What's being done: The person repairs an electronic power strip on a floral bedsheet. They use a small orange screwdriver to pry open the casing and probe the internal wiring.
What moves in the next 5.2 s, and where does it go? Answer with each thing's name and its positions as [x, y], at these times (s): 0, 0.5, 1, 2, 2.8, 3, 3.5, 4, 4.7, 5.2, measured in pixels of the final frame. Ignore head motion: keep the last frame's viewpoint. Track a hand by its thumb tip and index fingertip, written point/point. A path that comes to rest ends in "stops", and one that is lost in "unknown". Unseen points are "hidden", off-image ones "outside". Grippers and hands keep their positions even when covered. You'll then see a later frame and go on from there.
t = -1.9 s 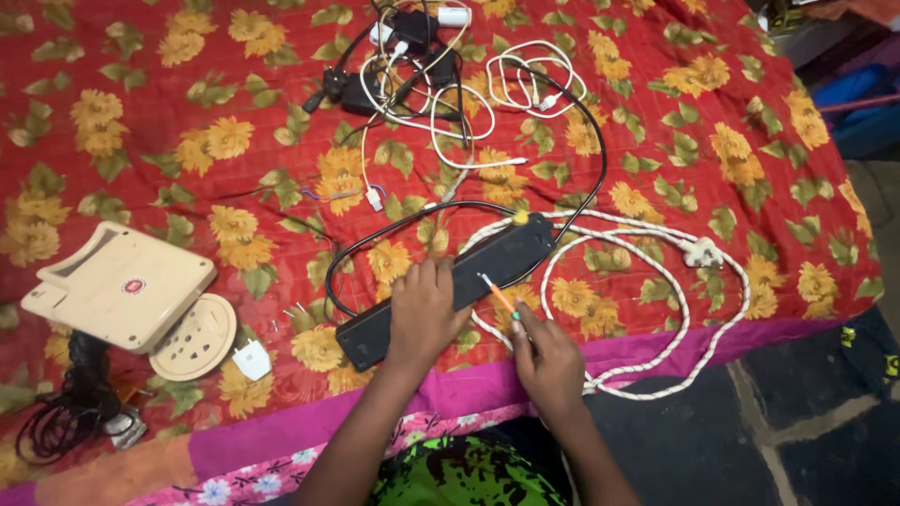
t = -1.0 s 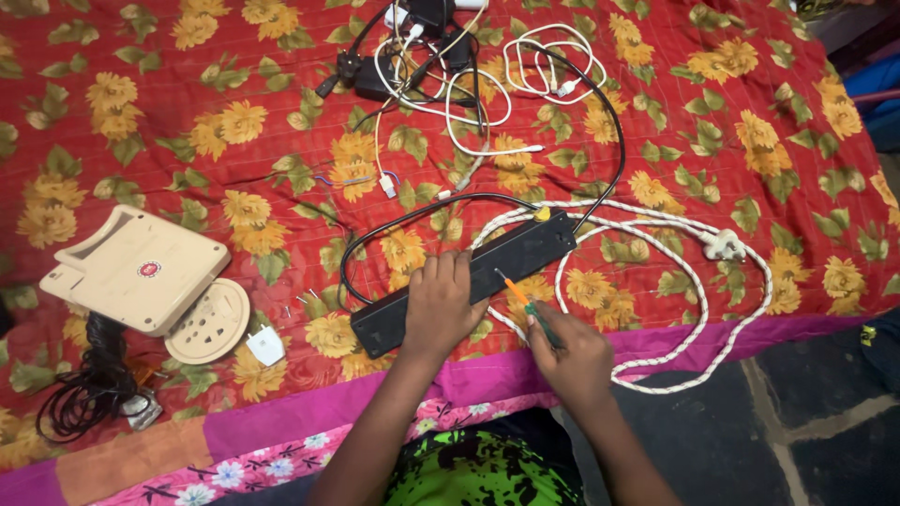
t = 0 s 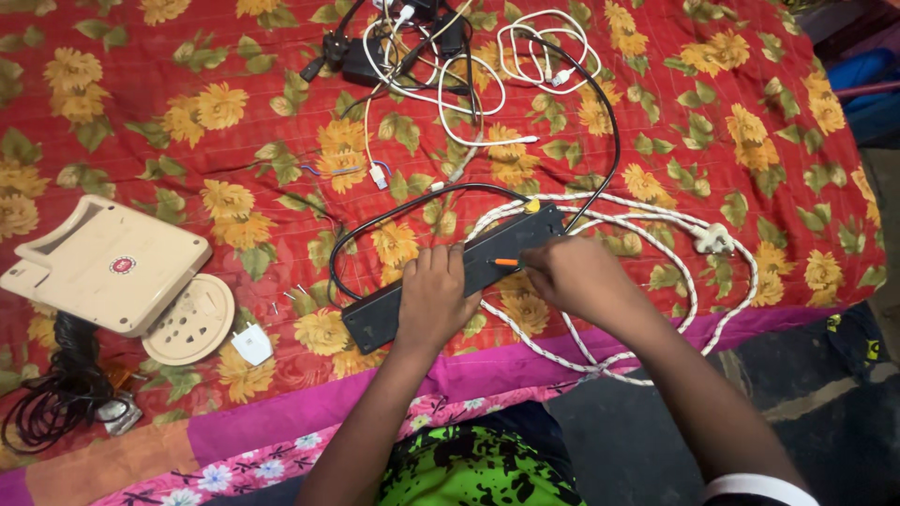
orange and green screwdriver: [525, 263] [516, 260] [524, 274] [517, 273] [524, 258] [521, 250] [530, 290] [519, 282] [515, 267] [502, 253]
right hand: [531, 274]/[525, 257] [536, 280]/[520, 267] [537, 296]/[529, 275] [521, 278]/[515, 271] [553, 264]/[533, 248] [543, 259]/[532, 248] [532, 303]/[535, 287] [521, 292]/[520, 275] [531, 274]/[519, 265] [518, 276]/[520, 267]

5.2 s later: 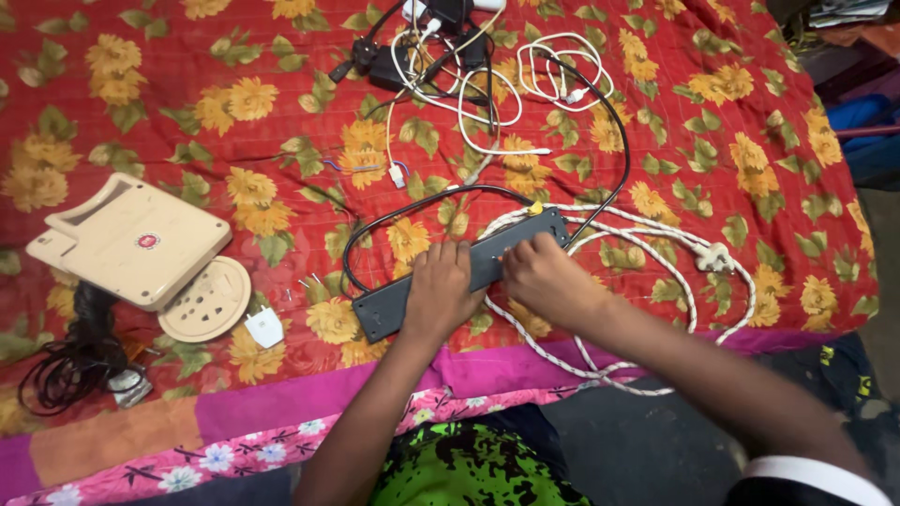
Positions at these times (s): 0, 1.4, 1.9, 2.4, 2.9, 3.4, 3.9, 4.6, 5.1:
orange and green screwdriver: [509, 257] [524, 281] [522, 264] [517, 236] [501, 239] [502, 241] [507, 233] [517, 237] [515, 246]
left hand: [483, 288]/[465, 242] [482, 292]/[463, 245] [484, 289]/[465, 245] [492, 294]/[469, 240] [501, 253]/[510, 239] [502, 251]/[512, 222] [510, 251]/[509, 235] [506, 251]/[513, 231] [504, 260]/[515, 251]
right hand: [524, 280]/[526, 272] [528, 297]/[527, 278] [528, 265]/[526, 265] [527, 263]/[524, 253] [522, 228]/[530, 189] [515, 237]/[511, 217] [522, 236]/[524, 214] [533, 234]/[535, 216] [544, 265]/[513, 238]

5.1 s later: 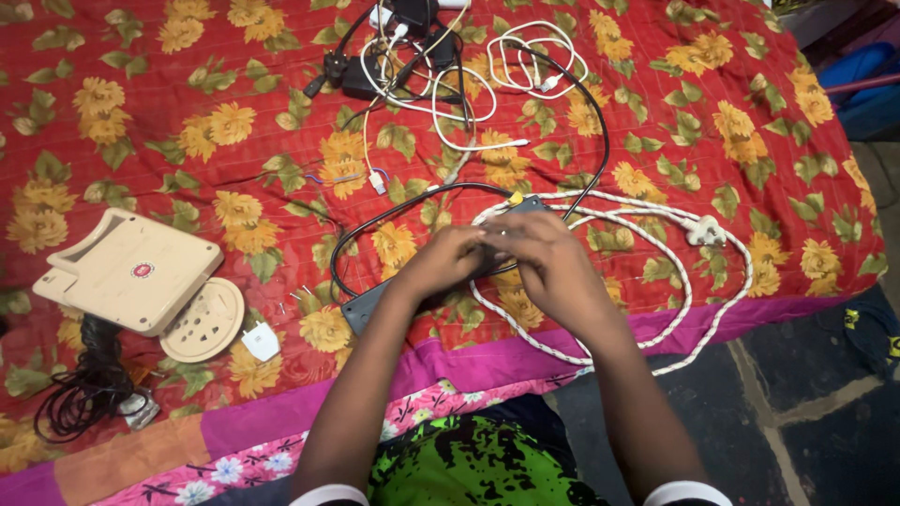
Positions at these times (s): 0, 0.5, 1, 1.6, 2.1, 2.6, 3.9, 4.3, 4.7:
orange and green screwdriver: [495, 242] [487, 242] [482, 240] [485, 239] [489, 242] [491, 239] [474, 234] [461, 228] [464, 226]
left hand: [490, 257]/[499, 247] [487, 249]/[502, 223] [492, 256]/[489, 233] [490, 250]/[477, 233] [487, 250]/[501, 230] [493, 255]/[499, 225] [486, 249]/[470, 227] [479, 242]/[461, 222] [480, 242]/[456, 223]
right hand: [522, 258]/[487, 234] [529, 246]/[499, 209] [511, 243]/[504, 221] [493, 250]/[497, 223] [509, 237]/[493, 197] [517, 238]/[496, 192] [510, 356]/[513, 368] [520, 348]/[521, 356] [512, 361]/[513, 366]

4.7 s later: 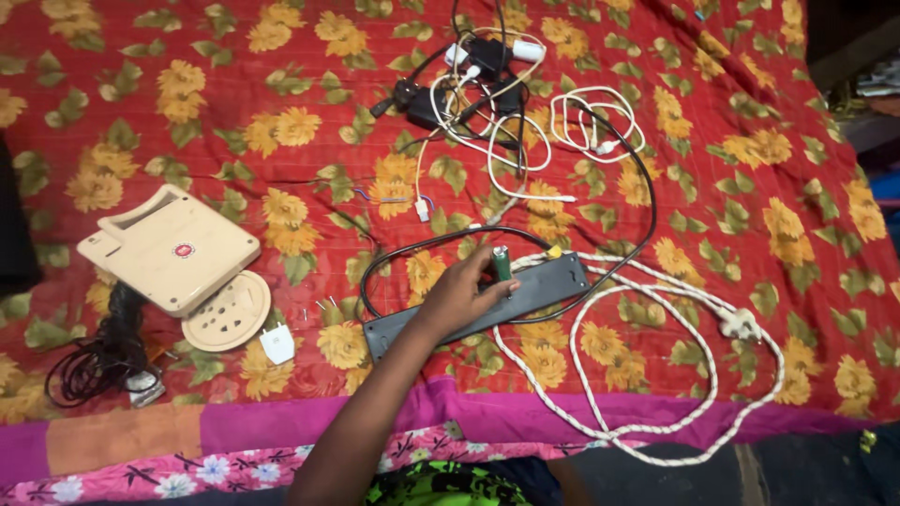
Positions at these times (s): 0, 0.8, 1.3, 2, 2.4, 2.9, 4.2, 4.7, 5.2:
orange and green screwdriver: [502, 268] [514, 268] [518, 277] [547, 271] [554, 273] [544, 283] [536, 285] [537, 283] [536, 277]
left hand: [516, 287]/[494, 263] [527, 288]/[507, 256] [527, 290]/[512, 267] [500, 321]/[494, 273] [499, 317]/[496, 277] stops
right hand: [517, 410]/[516, 415] [582, 464]/[582, 458] [529, 265]/[540, 244] [582, 241]/[580, 233] [592, 245]/[590, 238] [580, 263]/[588, 251] [566, 269]/[575, 254] [569, 267]/[578, 254] [537, 276]/[568, 238]

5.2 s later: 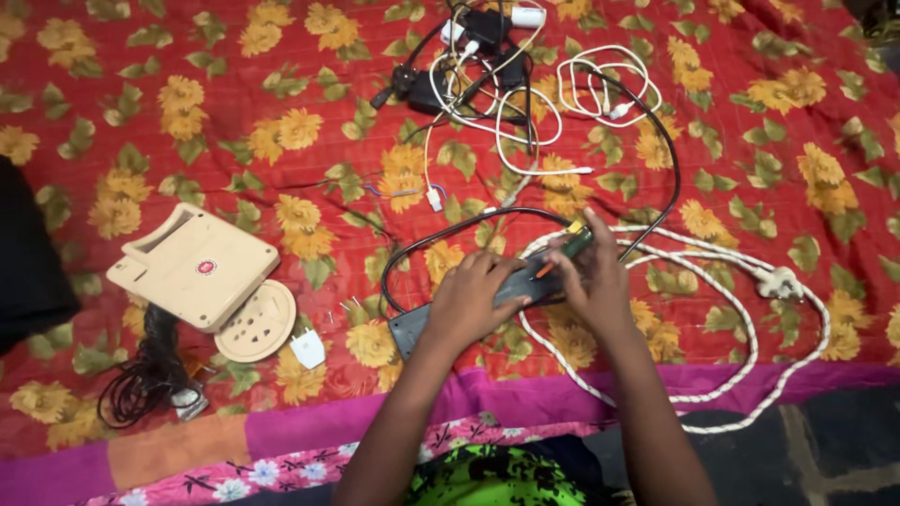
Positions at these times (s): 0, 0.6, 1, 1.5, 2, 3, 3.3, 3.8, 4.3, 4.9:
black power strip: [492, 299] [489, 295] [495, 298] [492, 301] [485, 302] [538, 255] [520, 249] [499, 231] [471, 206] [472, 283]
orange and green screwdriver: [561, 256] [562, 261] [568, 269] [577, 253] [570, 249] [518, 259] [602, 208] [636, 184] [597, 221] [633, 260]
left hand: [530, 304]/[523, 261] [523, 322]/[518, 263] [519, 324]/[519, 264] [523, 322]/[521, 265] [528, 298]/[521, 272] [507, 258]/[493, 242] [499, 259]/[481, 238] [468, 209]/[446, 180] [505, 220]/[485, 167] [514, 302]/[484, 248]
right hand: [561, 255]/[590, 211] [562, 273]/[589, 231] [566, 273]/[601, 237] [578, 239]/[609, 209] [570, 237]/[594, 208] [543, 192]/[560, 175] [592, 188]/[605, 179] [623, 149]/[631, 141] [629, 166]/[627, 157] [653, 264]/[665, 252]

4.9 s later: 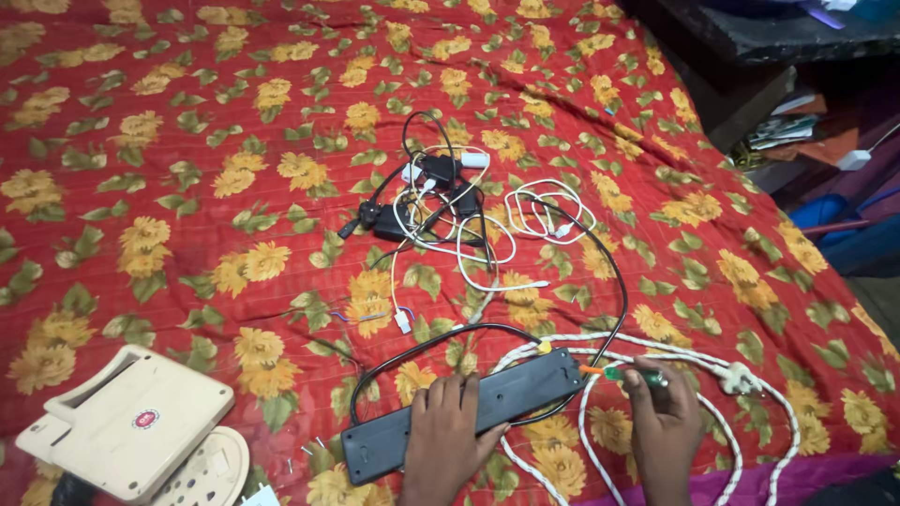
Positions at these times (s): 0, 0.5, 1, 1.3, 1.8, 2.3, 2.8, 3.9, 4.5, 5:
black power strip: [464, 416] [460, 416] [435, 373] [440, 353] [439, 353] [438, 354] [437, 354] [436, 355] stops
orange and green screwdriver: [613, 374] [611, 383] [581, 362] [579, 372] [582, 378] [582, 388] [581, 379] [573, 348] [569, 358] [580, 359]
left hand: [508, 431]/[471, 376] [549, 409]/[522, 348] [514, 374]/[500, 319] [515, 372]/[508, 315] [514, 374]/[513, 315] [511, 373]/[513, 316] [511, 373]/[513, 317] [515, 369]/[509, 316] stops
right hand: [633, 376]/[640, 363] [615, 389]/[621, 377] [583, 365]/[591, 360] [585, 379]/[593, 373] [585, 384]/[594, 380] [587, 390]/[596, 391] [582, 385]/[593, 382] [575, 389]/[571, 367] [583, 369]/[582, 367] [602, 385]/[588, 371]

